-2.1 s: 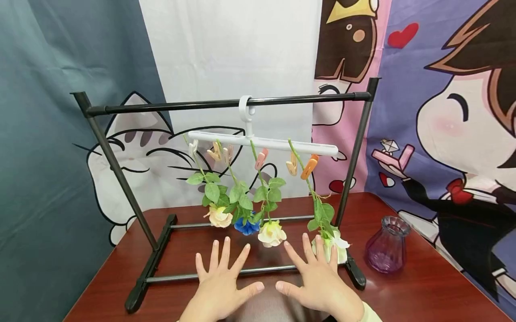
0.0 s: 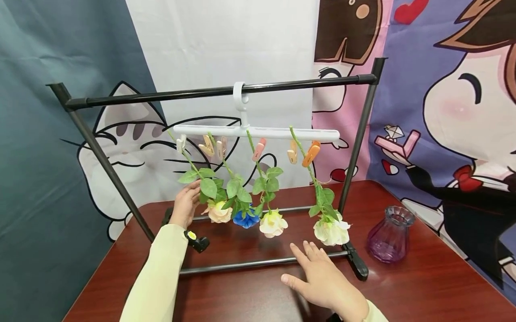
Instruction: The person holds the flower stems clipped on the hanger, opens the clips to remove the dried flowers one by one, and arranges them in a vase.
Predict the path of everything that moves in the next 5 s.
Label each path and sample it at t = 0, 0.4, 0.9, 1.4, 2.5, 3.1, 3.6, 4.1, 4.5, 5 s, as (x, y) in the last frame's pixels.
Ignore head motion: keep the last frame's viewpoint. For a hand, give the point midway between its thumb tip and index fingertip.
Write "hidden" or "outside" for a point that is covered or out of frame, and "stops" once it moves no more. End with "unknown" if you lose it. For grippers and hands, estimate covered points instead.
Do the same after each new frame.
peach rose with leafy stem: (210, 186) (210, 188) (218, 199) (224, 209) (234, 219) (236, 219) (239, 218) (238, 219) (233, 223) (234, 225)
white hanger with colored clips: (251, 132) (251, 132) (252, 130) (253, 130) (262, 129) (265, 129) (268, 130) (272, 129) (271, 131) (267, 132)
left hand: (197, 185) (201, 183) (210, 192) (219, 205) (237, 218) (238, 219) (238, 219) (238, 222) (233, 228) (233, 229)
right hand: (286, 263) (281, 259) (255, 231) (210, 205) (193, 180) (195, 180) (199, 179) (201, 180) (202, 180) (211, 177)

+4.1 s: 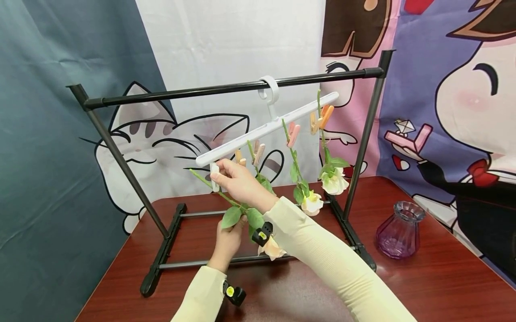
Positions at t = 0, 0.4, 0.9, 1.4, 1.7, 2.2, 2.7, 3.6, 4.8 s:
peach rose with leafy stem: (244, 214) (240, 217) (241, 218) (243, 219) (245, 221) (249, 224) (249, 226) (242, 236) (261, 248)
left hand: (245, 217) (241, 222) (240, 223) (241, 221) (244, 224) (246, 227) (243, 231) (236, 240) (255, 252)
right hand: (209, 175) (210, 176) (218, 173) (228, 176) (245, 177) (270, 176) (283, 183) (281, 218) (283, 250)

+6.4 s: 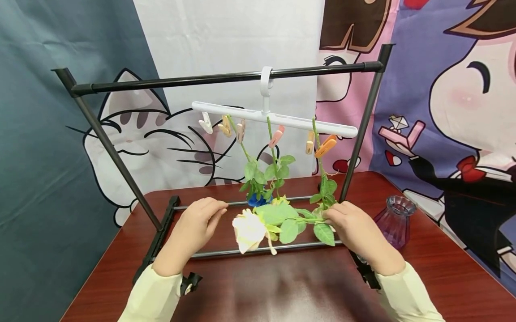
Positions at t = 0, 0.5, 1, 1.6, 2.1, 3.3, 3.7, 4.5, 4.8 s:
peach rose with leafy stem: (281, 222) (319, 203) (376, 177) (401, 168) (407, 170) (407, 177) (403, 180) (407, 178) (407, 178)
blue rose with leafy stem: (253, 175) (253, 175) (253, 175) (253, 175) (253, 175) (254, 178) (253, 184) (259, 192) (261, 193)
left hand: (226, 211) (224, 212) (225, 216) (224, 216) (225, 212) (255, 176) (255, 181) (258, 189) (260, 190)
right hand: (322, 221) (362, 206) (399, 192) (410, 191) (406, 199) (408, 209) (412, 206) (385, 167) (339, 154)

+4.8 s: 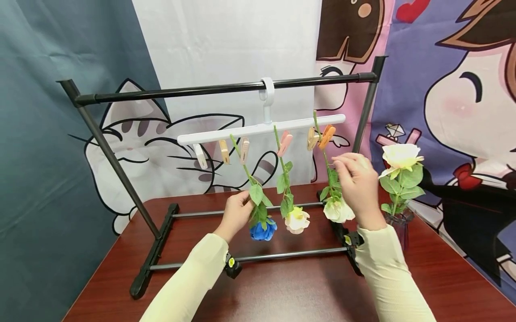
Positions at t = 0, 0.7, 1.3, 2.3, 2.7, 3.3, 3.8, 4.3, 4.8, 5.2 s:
blue rose with leafy stem: (258, 199) (259, 199) (260, 199) (262, 199) (260, 201) (259, 204) (261, 211) (264, 215) (267, 220) (269, 223)
left hand: (258, 197) (259, 200) (261, 202) (263, 202) (261, 202) (262, 206) (264, 211) (267, 216) (269, 220) (266, 230)
right hand: (336, 160) (258, 150) (244, 144) (247, 146) (247, 146) (248, 146) (246, 148) (252, 148) (276, 151) (297, 152)

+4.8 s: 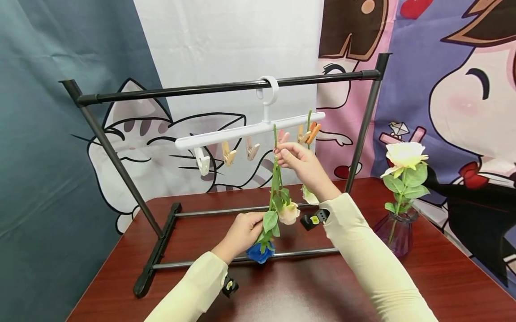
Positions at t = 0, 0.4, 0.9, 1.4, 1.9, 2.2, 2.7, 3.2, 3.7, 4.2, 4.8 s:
blue rose with leafy stem: (269, 220) (272, 223) (268, 225) (267, 227) (269, 231) (269, 234) (270, 235) (271, 235) stops
left hand: (271, 219) (268, 230) (258, 236) (255, 241) (257, 248) (257, 251) (257, 251) (259, 249) (261, 254) (264, 255) (266, 241)
right hand: (278, 150) (299, 151) (315, 151) (309, 166) (302, 185) (293, 199) (284, 220) (283, 236) (284, 240) (287, 241) (291, 235)

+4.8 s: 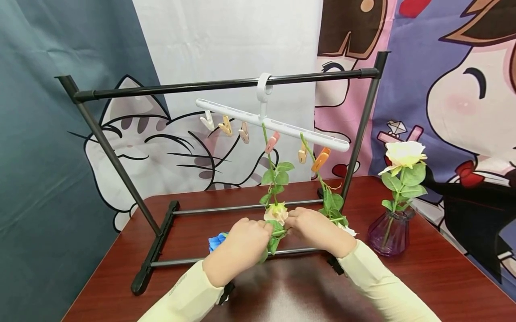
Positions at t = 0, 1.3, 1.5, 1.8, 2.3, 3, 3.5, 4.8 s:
blue rose with leafy stem: (272, 233) (289, 216) (296, 210) (312, 195) (357, 163) (396, 157) (396, 160) (410, 167)
left hand: (264, 239) (226, 200) (231, 202) (234, 203) (241, 207) (258, 211) (279, 206) (281, 182)
right hand: (289, 233) (323, 212) (332, 206) (346, 196) (382, 179) (397, 181) (400, 186) (407, 195)

